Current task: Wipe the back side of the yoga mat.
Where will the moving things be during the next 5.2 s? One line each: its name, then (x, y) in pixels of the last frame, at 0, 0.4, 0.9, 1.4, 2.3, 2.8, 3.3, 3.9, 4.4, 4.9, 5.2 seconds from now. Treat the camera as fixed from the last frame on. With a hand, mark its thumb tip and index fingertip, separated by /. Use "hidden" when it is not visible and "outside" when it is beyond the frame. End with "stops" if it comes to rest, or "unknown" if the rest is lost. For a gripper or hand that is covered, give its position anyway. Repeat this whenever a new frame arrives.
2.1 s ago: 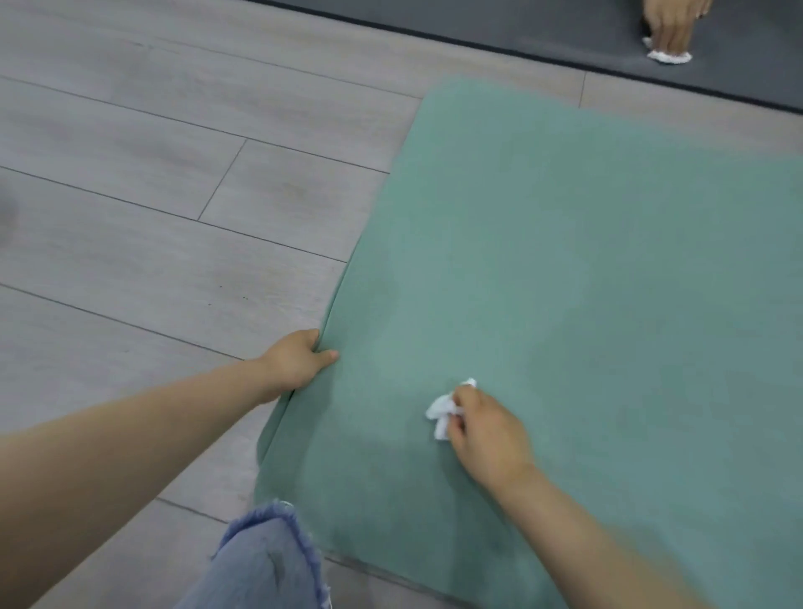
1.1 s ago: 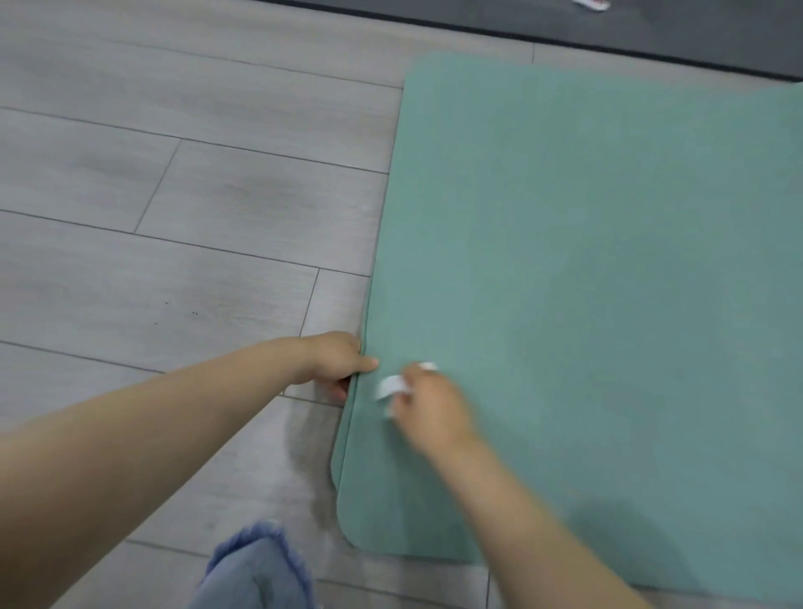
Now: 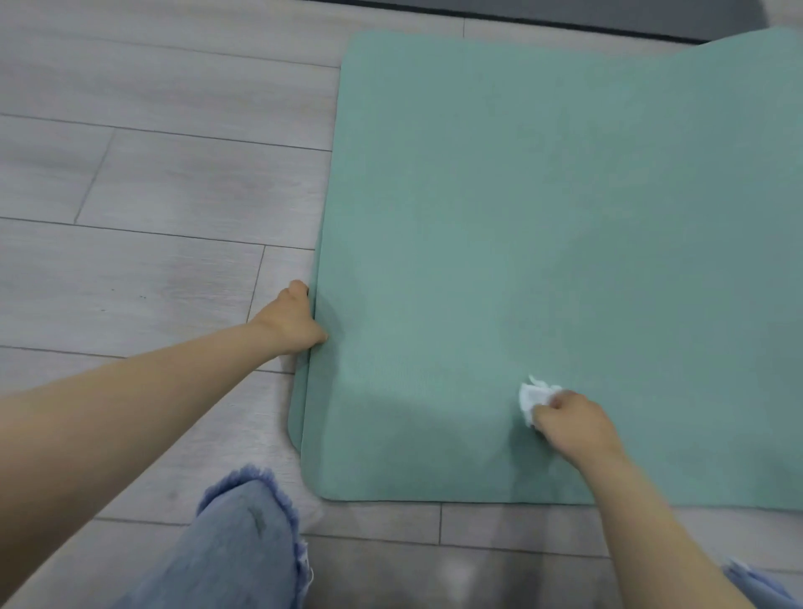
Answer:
crumpled white wipe: (537, 399) (351, 439) (507, 438) (309, 476) (308, 461) (316, 289) (329, 360) (371, 376) (413, 485) (393, 406) (433, 312)
left hand: (323, 337)/(305, 304) (327, 329)/(306, 289) (331, 323)/(313, 282) (324, 337)/(312, 291) (303, 330)/(314, 296) (291, 311)/(312, 296) (311, 332)/(322, 287) (315, 347)/(322, 288) (316, 346)/(325, 288) (339, 356)/(346, 283) (350, 364)/(353, 285)
right hand: (525, 398)/(530, 395) (361, 459)/(355, 432) (515, 447)/(515, 430) (320, 470)/(319, 456) (313, 454)/(311, 444) (326, 272)/(327, 268) (318, 338)/(321, 337) (372, 370)/(375, 362) (420, 477)/(418, 472) (406, 407)/(404, 396) (433, 300)/(430, 295)

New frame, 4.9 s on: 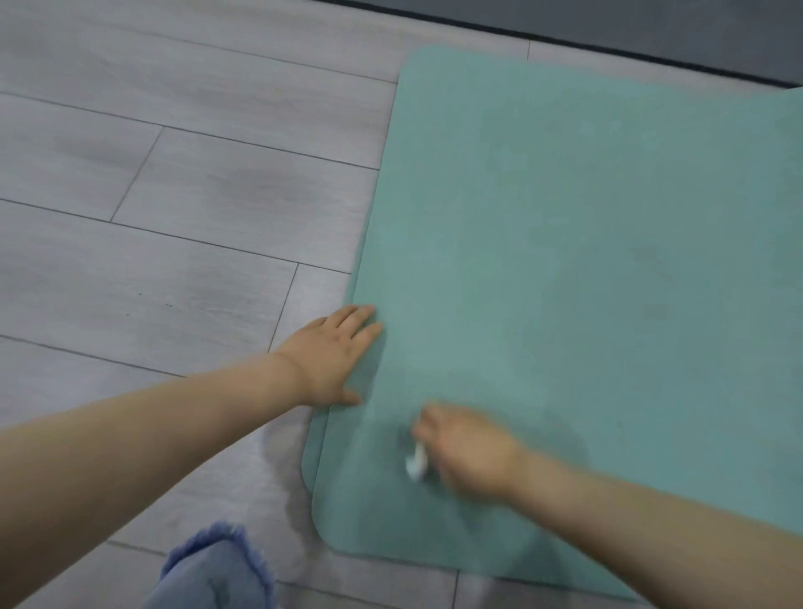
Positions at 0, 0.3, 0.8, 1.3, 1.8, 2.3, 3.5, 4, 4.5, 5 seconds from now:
green yoga mat: (602, 314) (602, 314) (602, 314) (602, 314) (602, 314) (602, 314) (602, 314) (602, 314) (602, 314) (649, 328)
crumpled white wipe: (418, 461) (469, 357) (478, 568) (476, 516) (511, 310) (528, 311) (586, 316) (573, 478) (585, 548) (590, 533)
left hand: (364, 394)/(380, 315) (374, 404)/(387, 318) (387, 434)/(391, 355) (430, 485)/(402, 378) (426, 487)/(400, 378) (426, 487)/(401, 377) (437, 482)/(411, 378) (438, 473)/(435, 402) (368, 390)/(319, 381) (368, 400)/(339, 362)
right hand: (432, 463)/(431, 450) (472, 344)/(468, 338) (486, 561)/(485, 544) (489, 504)/(484, 497) (514, 301)/(525, 293) (525, 306)/(537, 297) (591, 312)/(600, 310) (579, 480)/(580, 466) (609, 574)/(605, 548) (603, 517)/(594, 510)

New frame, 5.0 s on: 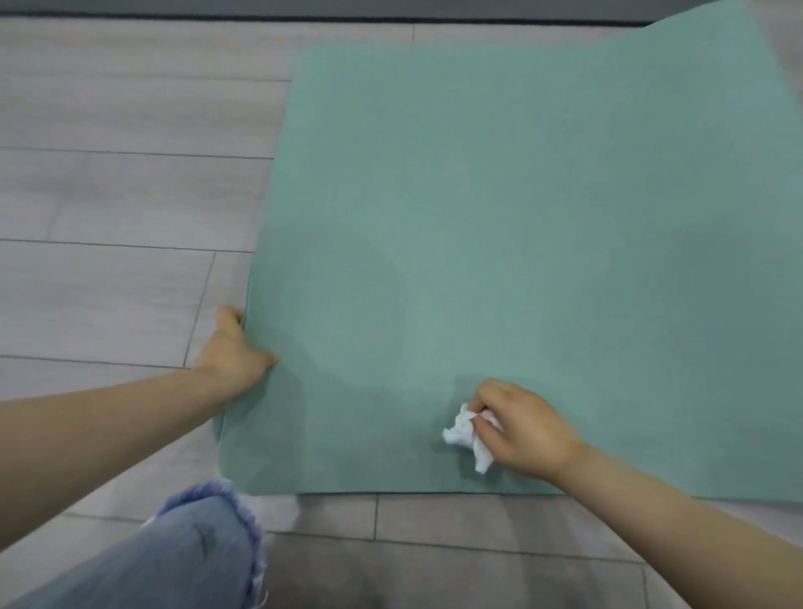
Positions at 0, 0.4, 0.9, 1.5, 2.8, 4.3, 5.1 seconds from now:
green yoga mat: (533, 257) (442, 270) (391, 268) stops
crumpled white wipe: (469, 434) (429, 374) (425, 398) (446, 373) (402, 352) (331, 370) (467, 369)
left hand: (273, 355)/(244, 325) (146, 350)/(119, 302) (145, 362)/(156, 305) (322, 499)/(384, 431) (257, 328)/(274, 301) (294, 334)/(335, 296) (297, 428)/(327, 370)
right hand: (476, 417)/(476, 416) (443, 362)/(444, 366) (439, 384)/(440, 393) (464, 363)/(459, 365) (411, 353)/(406, 350) (342, 369)/(342, 361) (474, 376)/(477, 373)

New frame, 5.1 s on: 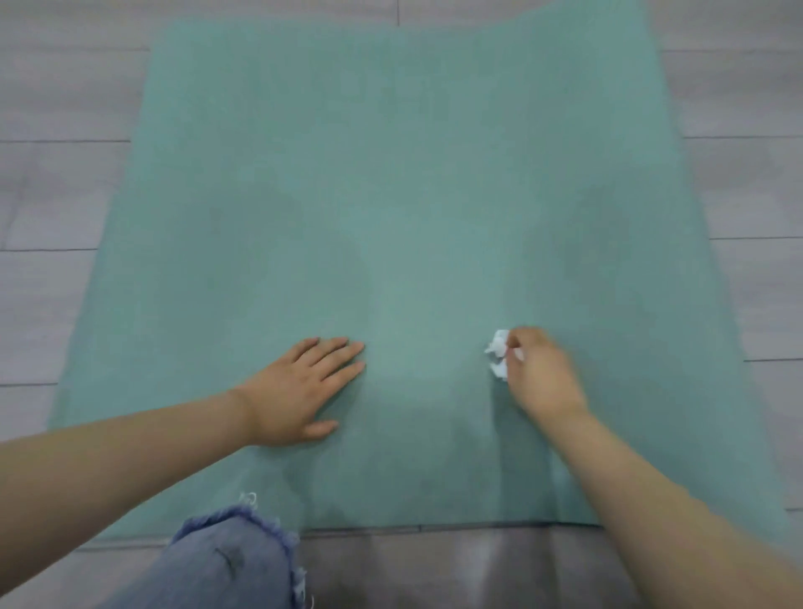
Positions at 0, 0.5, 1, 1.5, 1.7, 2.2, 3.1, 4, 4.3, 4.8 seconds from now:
crumpled white wipe: (499, 352) (401, 381) (334, 401) (496, 380) (364, 416) (373, 439) (619, 454) (359, 506) (640, 501) (370, 521)
left hand: (332, 430)/(353, 365) (337, 471)/(355, 380) (319, 408)/(320, 337) (317, 413)/(349, 357) (312, 405)/(351, 351) (312, 411)/(345, 362) (316, 408)/(359, 358) (306, 415)/(345, 370) (302, 407)/(348, 365) (308, 369)/(318, 327)
right hand: (510, 358)/(508, 354) (418, 389)/(416, 382) (343, 405)/(346, 399) (504, 391)/(502, 389) (376, 422)/(376, 415) (386, 456)/(382, 449) (638, 457)/(639, 461) (370, 538)/(375, 514) (648, 504)/(645, 511) (385, 511)/(378, 506)

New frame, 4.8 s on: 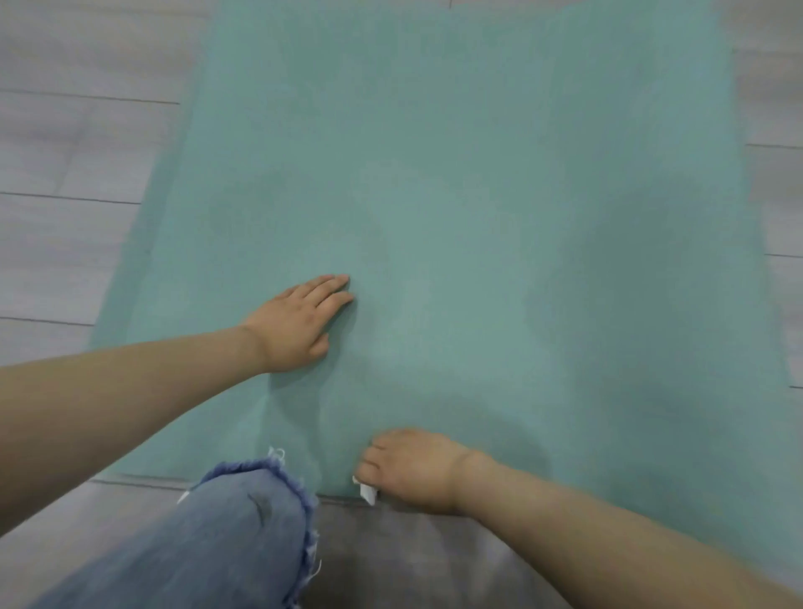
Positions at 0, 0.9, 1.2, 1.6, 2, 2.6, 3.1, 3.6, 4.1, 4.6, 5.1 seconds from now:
crumpled white wipe: (368, 491) (471, 241) (468, 502) (476, 300) (512, 295) (539, 364) (570, 474) (582, 486) (633, 257) (745, 242) (655, 295)
left hand: (324, 337)/(337, 299) (353, 376)/(347, 287) (351, 375)/(351, 285) (349, 374)/(350, 286) (343, 371)/(349, 285) (361, 357)/(349, 292) (494, 338)/(476, 295) (508, 399)/(478, 359) (518, 400)/(526, 352) (535, 399)/(523, 356) (538, 399)/(524, 356)
right hand: (384, 484)/(378, 479) (478, 237)/(484, 234) (474, 488)/(474, 490) (488, 303)/(483, 299) (515, 288)/(512, 288) (544, 363)/(537, 363) (582, 465)/(576, 466) (600, 488)/(592, 487) (643, 255)/(645, 247) (758, 251)/(749, 251) (672, 306)/(666, 294)

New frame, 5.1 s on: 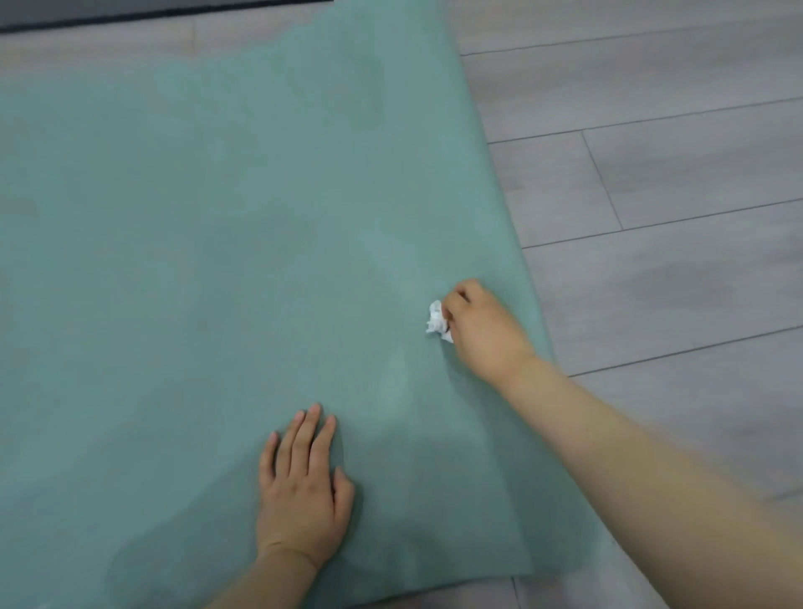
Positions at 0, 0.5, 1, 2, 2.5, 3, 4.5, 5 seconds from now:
crumpled white wipe: (438, 320) (419, 329) (533, 265) (388, 421) (365, 444) (370, 469) (423, 536) (435, 521)
left hand: (336, 471)/(325, 421) (334, 472)/(324, 422) (335, 471)/(324, 422) (335, 473)/(324, 424) (335, 473)/(325, 423) (335, 472)/(326, 422) (392, 475)/(366, 419) (414, 494)/(395, 430)
right hand: (455, 328)/(448, 316) (444, 333)/(423, 313) (544, 268)/(558, 271) (421, 449)/(428, 430) (377, 455)/(386, 453) (380, 473)/(387, 468) (450, 556)/(456, 549) (450, 517)/(447, 507)

